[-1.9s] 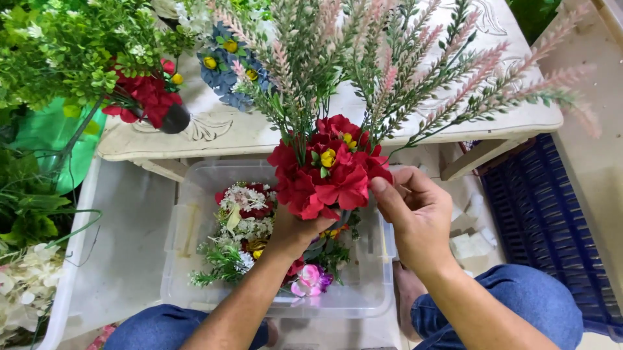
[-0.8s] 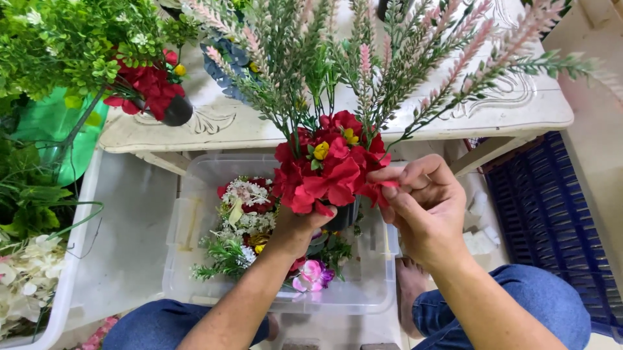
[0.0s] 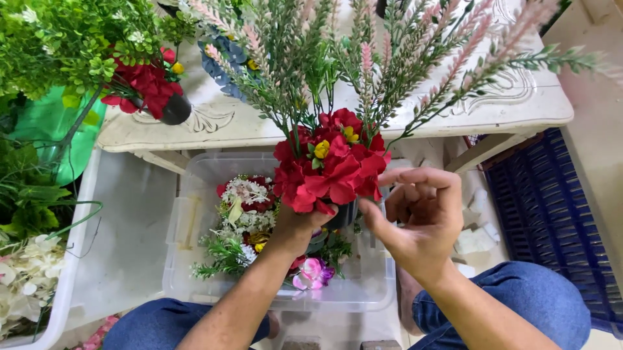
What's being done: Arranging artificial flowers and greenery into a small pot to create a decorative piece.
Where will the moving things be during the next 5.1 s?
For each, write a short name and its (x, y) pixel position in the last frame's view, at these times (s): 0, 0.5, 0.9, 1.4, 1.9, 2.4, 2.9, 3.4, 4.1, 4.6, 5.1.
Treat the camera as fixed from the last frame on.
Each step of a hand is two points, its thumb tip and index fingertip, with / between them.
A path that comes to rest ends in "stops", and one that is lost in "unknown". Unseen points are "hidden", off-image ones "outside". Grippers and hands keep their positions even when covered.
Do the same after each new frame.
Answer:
black pot of red flowers with pink and green sprigs: (331, 146) (330, 145) (329, 146) (331, 147) (331, 146) (333, 149) (334, 149) (327, 152) (333, 160) (333, 163) (327, 159)
left hand: (346, 210)/(338, 185) (341, 209)/(332, 182) (341, 210)/(333, 184) (339, 211)/(333, 185) (337, 212)/(332, 183) (340, 212)/(335, 186) (338, 215)/(332, 187) (341, 220)/(337, 188) (336, 216)/(331, 205) (341, 200)/(335, 203) (336, 211)/(338, 195)
right hand: (363, 202)/(405, 176) (376, 201)/(399, 189) (375, 197)/(388, 170) (383, 190)/(379, 176) (381, 187)/(375, 184) (386, 185)/(389, 178) (399, 174)/(405, 171) (366, 200)/(386, 176) (365, 215)/(372, 208) (361, 226)/(350, 229) (351, 213)/(341, 215)

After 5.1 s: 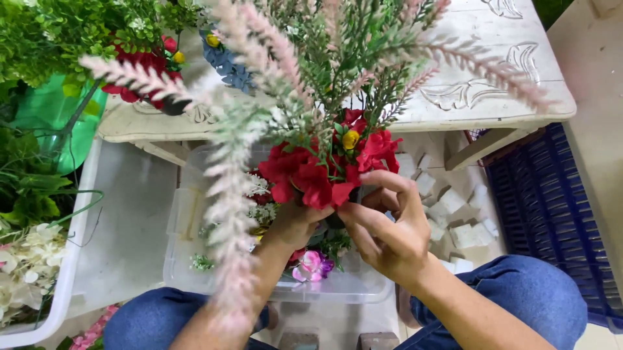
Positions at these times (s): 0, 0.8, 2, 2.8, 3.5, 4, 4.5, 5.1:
left hand: (337, 204)/(339, 188) (315, 217)/(316, 198) (306, 237)/(305, 214) (336, 206)/(331, 177) (346, 201)/(335, 178) (349, 202)/(340, 182) (345, 199)/(335, 180) (343, 198)/(333, 179)
right hand: (353, 205)/(344, 207) (376, 195)/(379, 191) (356, 211)/(372, 190) (374, 192)/(382, 196) (354, 221)/(373, 214) (353, 209)/(352, 210) (336, 220)/(339, 226) (335, 215)/(337, 222)

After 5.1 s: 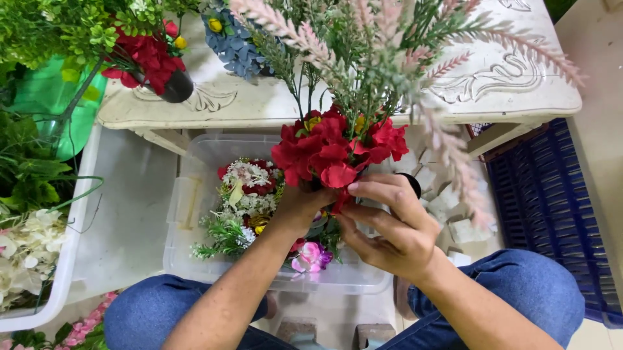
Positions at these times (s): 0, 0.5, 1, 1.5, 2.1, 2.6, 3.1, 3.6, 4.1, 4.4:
left hand: (348, 189)/(338, 170) (352, 189)/(342, 164) (355, 193)/(345, 172) (355, 193)/(347, 171) (352, 193)/(344, 171) (355, 192)/(345, 167) (352, 190)/(341, 163) (366, 193)/(351, 164) (359, 185)/(343, 159) (359, 185)/(344, 160)
right hand: (341, 205)/(343, 212) (376, 186)/(383, 176) (358, 187)/(378, 177) (357, 194)/(346, 198) (370, 179)/(389, 167) (375, 177)/(380, 178) (388, 169)/(399, 165) (370, 190)/(367, 192) (355, 198)/(342, 203) (359, 192)/(354, 198)

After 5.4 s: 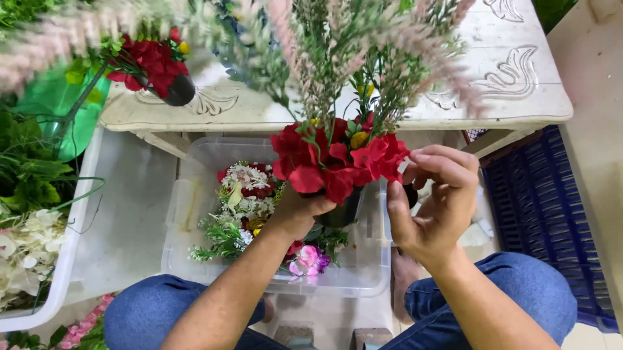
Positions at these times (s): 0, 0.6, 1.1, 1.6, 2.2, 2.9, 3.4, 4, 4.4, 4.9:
left hand: (342, 200)/(336, 184) (337, 192)/(325, 188) (345, 197)/(346, 166) (342, 199)/(345, 168) (334, 194)/(336, 167) (332, 194)/(333, 163) (330, 193)/(334, 165) (332, 195)/(333, 159) (334, 194)/(333, 161) (301, 212)/(301, 188)
right hand: (395, 179)/(417, 159) (380, 174)/(390, 166) (362, 191)/(382, 179) (365, 195)/(372, 197) (383, 193)/(398, 174) (360, 201)/(358, 201) (374, 203)/(368, 201) (391, 189)/(404, 186) (394, 192)/(393, 178) (394, 191)/(396, 181)

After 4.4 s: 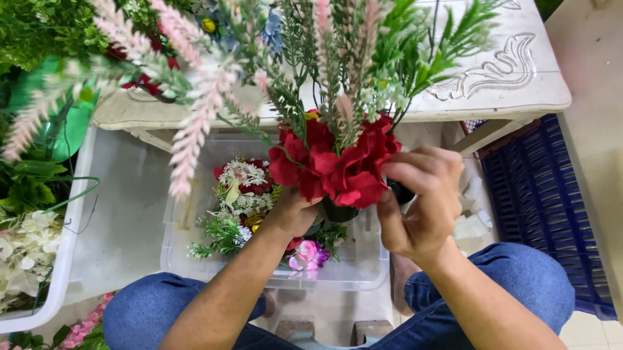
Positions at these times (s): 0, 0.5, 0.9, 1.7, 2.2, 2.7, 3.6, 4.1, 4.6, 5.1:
left hand: (328, 190)/(327, 156) (296, 208)/(296, 184) (296, 213)/(295, 190) (298, 214)/(294, 195) (335, 190)/(326, 168) (344, 189)/(333, 170) (341, 183)/(328, 173) (337, 192)/(331, 165) stops
right hand: (386, 188)/(386, 173) (387, 186)/(388, 176) (370, 186)/(367, 182) (373, 175)/(376, 167) (373, 174)/(373, 172) (372, 160)/(374, 162) (390, 154)/(392, 156) (369, 175)/(383, 176) (363, 183)/(384, 174) (406, 166)/(378, 176)

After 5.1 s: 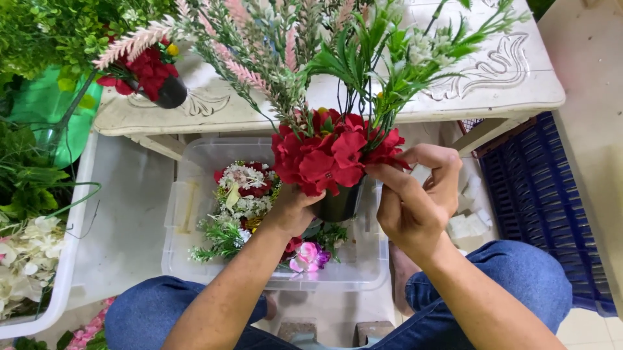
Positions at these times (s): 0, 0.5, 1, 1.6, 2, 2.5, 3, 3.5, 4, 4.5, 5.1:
black pot of red flowers with pink and green sprigs: (336, 135) (335, 135) (332, 133) (334, 134) (328, 131) (325, 128) (329, 131) (324, 133) (328, 138) (326, 137) (320, 133)
left hand: (332, 191)/(329, 163) (330, 190)/(328, 161) (329, 189)/(328, 160) (328, 188)/(329, 160) (323, 186)/(325, 159) (320, 185)/(323, 161) (321, 192)/(321, 163) (324, 196)/(327, 173) (317, 190)/(323, 173) (291, 212)/(296, 202) (311, 180)/(322, 169)
right hand: (400, 163)/(373, 173) (411, 163)/(392, 155) (408, 172)/(380, 159) (365, 175)/(368, 168) (375, 177)/(373, 182) (369, 174)/(363, 184) (352, 201)/(370, 173) (384, 182)/(401, 160) (389, 165)/(398, 144) (381, 173)/(388, 164) (349, 197)/(347, 164)

